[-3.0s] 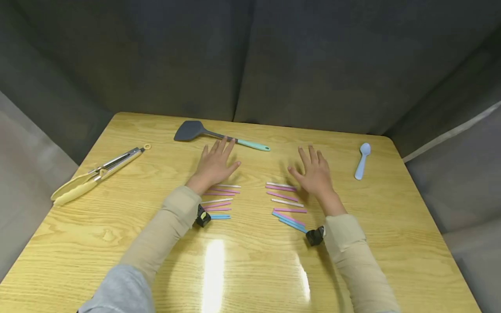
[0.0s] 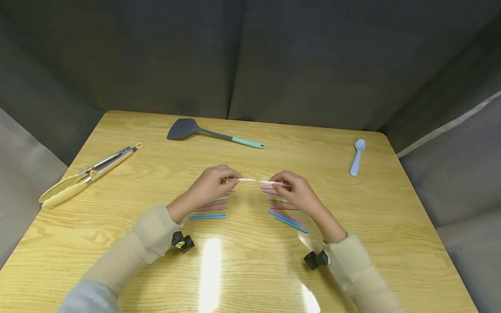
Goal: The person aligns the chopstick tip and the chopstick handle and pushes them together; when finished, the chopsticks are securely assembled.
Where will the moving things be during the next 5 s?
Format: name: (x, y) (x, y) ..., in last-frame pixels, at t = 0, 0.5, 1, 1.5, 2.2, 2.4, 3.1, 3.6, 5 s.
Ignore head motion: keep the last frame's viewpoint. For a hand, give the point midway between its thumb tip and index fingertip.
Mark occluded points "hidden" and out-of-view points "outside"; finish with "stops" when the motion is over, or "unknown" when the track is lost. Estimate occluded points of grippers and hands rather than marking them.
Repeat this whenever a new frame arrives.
white chopstick tip: (242, 180) (245, 181) (246, 182) (248, 183) (249, 183) (249, 185) (272, 167) (326, 188) (332, 193)
white chopstick handle: (274, 183) (273, 182) (272, 183) (271, 185) (269, 184) (269, 187) (293, 187) (333, 208) hidden
left hand: (248, 180) (250, 182) (250, 183) (252, 186) (252, 185) (253, 187) (243, 169) (230, 178) (227, 187)
right hand: (278, 183) (277, 185) (278, 186) (278, 187) (277, 185) (278, 189) (304, 194) (339, 213) (296, 186)

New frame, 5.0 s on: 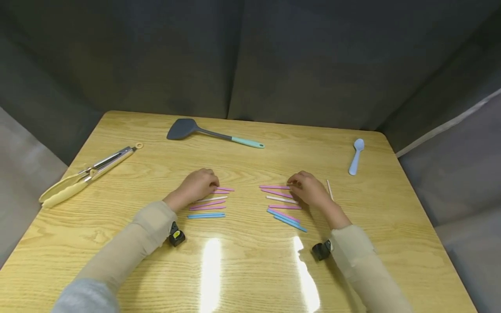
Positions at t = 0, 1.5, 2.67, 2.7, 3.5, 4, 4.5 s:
pink chopstick tip: (223, 190) (222, 172) (243, 179) (243, 179) (244, 182) stops
pink chopstick handle: (276, 187) (279, 176) (272, 181) (272, 181) (267, 184) stops
left hand: (226, 187) (227, 172) (247, 179) (247, 179) (248, 183) (246, 185) (246, 187)
right hand: (295, 185) (287, 177) (279, 183) (279, 183) (276, 186) (274, 187) (273, 189)

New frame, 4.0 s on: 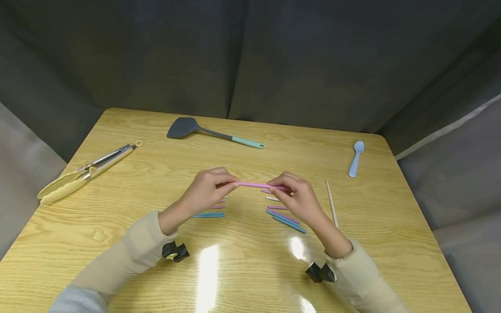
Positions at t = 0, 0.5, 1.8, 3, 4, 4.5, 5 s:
pink chopstick tip: (244, 183) (243, 185) (293, 177) (334, 194) stops
pink chopstick handle: (269, 186) (267, 188) (314, 197) (341, 219) (338, 213) stops
pink chopstick handle: (269, 193) (269, 193) (269, 193) (269, 193) (276, 193) (275, 192) (277, 185)
left hand: (247, 185) (247, 187) (238, 173) (226, 185) (224, 192) (224, 191) (225, 184)
right hand: (275, 188) (274, 189) (321, 200) (347, 218) (287, 191) (285, 193) (286, 186)

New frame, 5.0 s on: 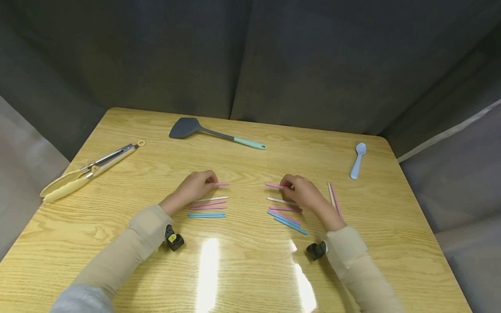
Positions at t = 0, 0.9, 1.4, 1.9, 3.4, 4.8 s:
pink chopstick tip: (220, 184) (231, 171) (242, 172) (245, 174) (248, 176) (336, 175)
pink chopstick handle: (278, 186) (276, 176) (275, 175) (274, 176) (272, 179) (345, 198)
left hand: (227, 184) (237, 171) (245, 172) (248, 174) (251, 177) (229, 170)
right hand: (288, 187) (282, 177) (281, 177) (280, 178) (278, 180) (351, 200)

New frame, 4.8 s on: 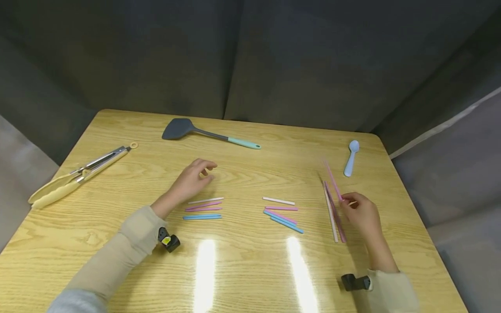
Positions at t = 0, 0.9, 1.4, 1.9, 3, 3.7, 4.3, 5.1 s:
pink chopstick tip: (330, 173) (332, 195) stops
pink chopstick handle: (340, 197) (341, 220) stops
white chopstick tip: (206, 200) (206, 200) (206, 200) (213, 199) (211, 195) (217, 176) (226, 176) (240, 178)
white chopstick handle: (279, 201) (279, 201) (279, 201) (278, 200) (274, 194) (280, 182) (274, 177) (268, 179)
left hand: (224, 171) (218, 181) (219, 195) (218, 198) (216, 193) (220, 177) (229, 176) (241, 180)
right hand: (345, 198) (347, 218) (340, 208) (293, 198) (283, 194) (283, 182) (279, 176) (272, 180)

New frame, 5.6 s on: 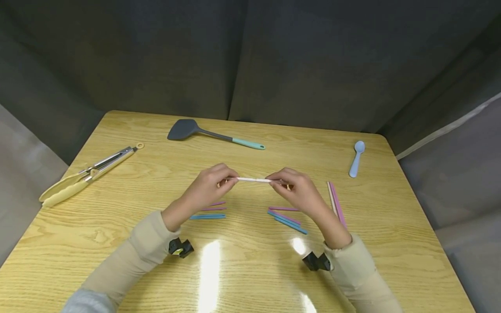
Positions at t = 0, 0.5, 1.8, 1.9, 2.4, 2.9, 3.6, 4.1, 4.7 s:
white chopstick tip: (244, 179) (246, 183) (249, 181) (250, 182) (258, 171) (312, 179) (327, 192) stops
white chopstick handle: (268, 180) (266, 185) (268, 183) (269, 183) (282, 187) (321, 201) (331, 212) stops
left hand: (247, 180) (248, 185) (252, 182) (253, 182) (249, 168) (239, 174) (231, 176) (227, 181) (224, 199)
right hand: (275, 182) (274, 186) (277, 185) (279, 186) (296, 192) (329, 205) (337, 215) stops

